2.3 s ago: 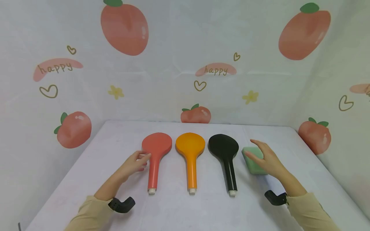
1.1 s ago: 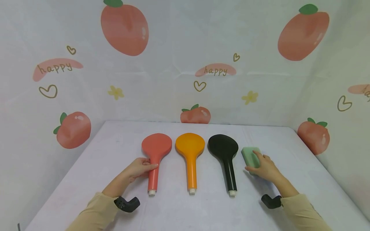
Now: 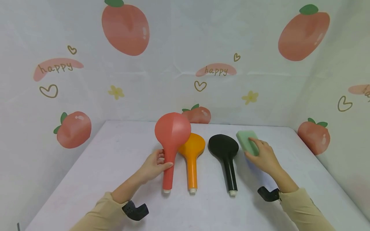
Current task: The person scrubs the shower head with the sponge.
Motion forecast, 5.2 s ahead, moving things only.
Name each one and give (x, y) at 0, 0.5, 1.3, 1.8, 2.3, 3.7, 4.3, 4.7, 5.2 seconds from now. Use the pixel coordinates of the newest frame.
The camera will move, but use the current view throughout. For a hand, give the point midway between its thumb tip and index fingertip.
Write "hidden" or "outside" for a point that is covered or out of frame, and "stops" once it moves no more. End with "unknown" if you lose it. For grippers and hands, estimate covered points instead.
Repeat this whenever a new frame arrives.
coral red shower head: (172, 141) (181, 139) (189, 142) (192, 139) (190, 142) (192, 141) (193, 142) stops
green sponge: (249, 143) (234, 135) (206, 139) (197, 146) (210, 136) (198, 139) (217, 122) (201, 131) (217, 117)
left hand: (168, 158) (179, 158) (188, 161) (190, 160) (188, 162) (190, 161) (190, 162) stops
right hand: (248, 146) (233, 139) (205, 149) (197, 158) (209, 147) (200, 151) (215, 130) (203, 141) (215, 124)

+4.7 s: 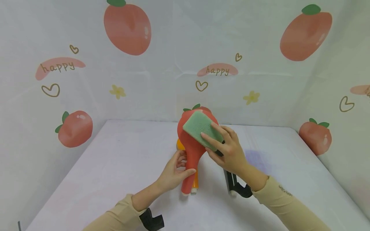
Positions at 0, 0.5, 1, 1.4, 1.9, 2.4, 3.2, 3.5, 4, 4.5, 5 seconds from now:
green sponge: (203, 130) (218, 117) (209, 122) (209, 118) (204, 122) (196, 132) (191, 143) (198, 141) (217, 127) (202, 139) (207, 132)
right hand: (204, 141) (216, 124) (208, 131) (206, 128) (203, 132) (196, 144) (192, 155) (198, 152) (216, 136) (203, 152) (207, 144)

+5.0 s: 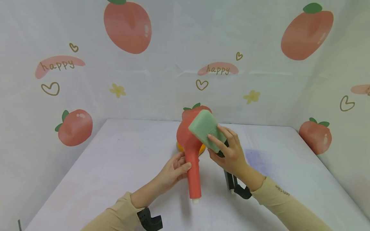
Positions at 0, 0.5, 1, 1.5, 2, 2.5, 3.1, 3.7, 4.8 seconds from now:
green sponge: (208, 131) (204, 134) (205, 132) (210, 129) (218, 120) (217, 127) (223, 119) stops
left hand: (191, 159) (191, 160) (191, 161) (193, 162) (192, 162) (189, 159) (189, 162) (188, 161) (177, 153)
right hand: (208, 143) (204, 147) (207, 144) (210, 142) (220, 127) (219, 134) (226, 124) stops

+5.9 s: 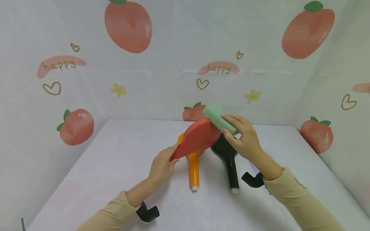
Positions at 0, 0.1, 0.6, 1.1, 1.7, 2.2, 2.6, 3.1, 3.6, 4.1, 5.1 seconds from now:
coral red shower head: (194, 141) (195, 143) (195, 144) (195, 147) (196, 147) (195, 148) (198, 144) (191, 132) (183, 131) (191, 134) (195, 143)
green sponge: (221, 120) (216, 121) (218, 123) (211, 128) (197, 141) (201, 136) (194, 144) (203, 142) (215, 136) (212, 137) (199, 143)
left hand: (178, 153) (179, 154) (178, 153) (180, 154) (182, 155) (182, 154) (184, 158) (181, 150) (180, 148) (191, 153) (194, 158)
right hand: (223, 125) (219, 127) (218, 130) (209, 136) (195, 152) (197, 148) (192, 154) (203, 153) (215, 146) (213, 146) (199, 156)

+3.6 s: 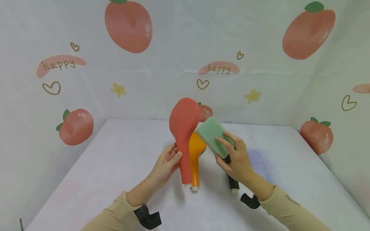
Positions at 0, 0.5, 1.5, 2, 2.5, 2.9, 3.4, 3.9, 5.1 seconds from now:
coral red shower head: (183, 132) (191, 135) (196, 143) (199, 147) (200, 150) (199, 150) (199, 150) (198, 149) (194, 145)
green sponge: (216, 137) (213, 138) (199, 143) (193, 146) (199, 136) (209, 125) (195, 140) (213, 128) (215, 133)
left hand: (180, 148) (191, 153) (194, 158) (195, 162) (195, 164) (195, 165) (194, 164) (193, 163) (191, 160)
right hand: (216, 147) (213, 147) (199, 156) (193, 159) (199, 148) (207, 136) (196, 151) (211, 138) (214, 144)

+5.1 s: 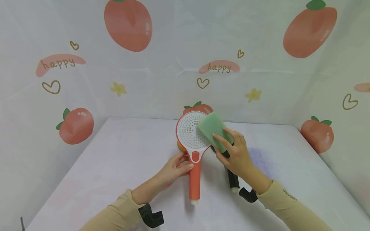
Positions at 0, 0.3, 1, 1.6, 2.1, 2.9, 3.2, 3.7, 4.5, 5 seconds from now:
coral red shower head: (195, 144) (194, 143) (194, 144) (193, 142) (192, 143) (188, 139) (185, 137) (190, 140) (187, 137) (186, 137)
green sponge: (216, 132) (204, 145) (203, 142) (211, 147) (210, 148) (211, 150) (204, 165) (201, 157) (199, 165) (198, 175)
left hand: (192, 159) (191, 159) (191, 157) (187, 151) (181, 141) (176, 141) (174, 139) (179, 143) (176, 139) (175, 139)
right hand: (214, 143) (206, 155) (205, 153) (214, 158) (213, 159) (213, 161) (209, 174) (205, 168) (204, 177) (202, 186)

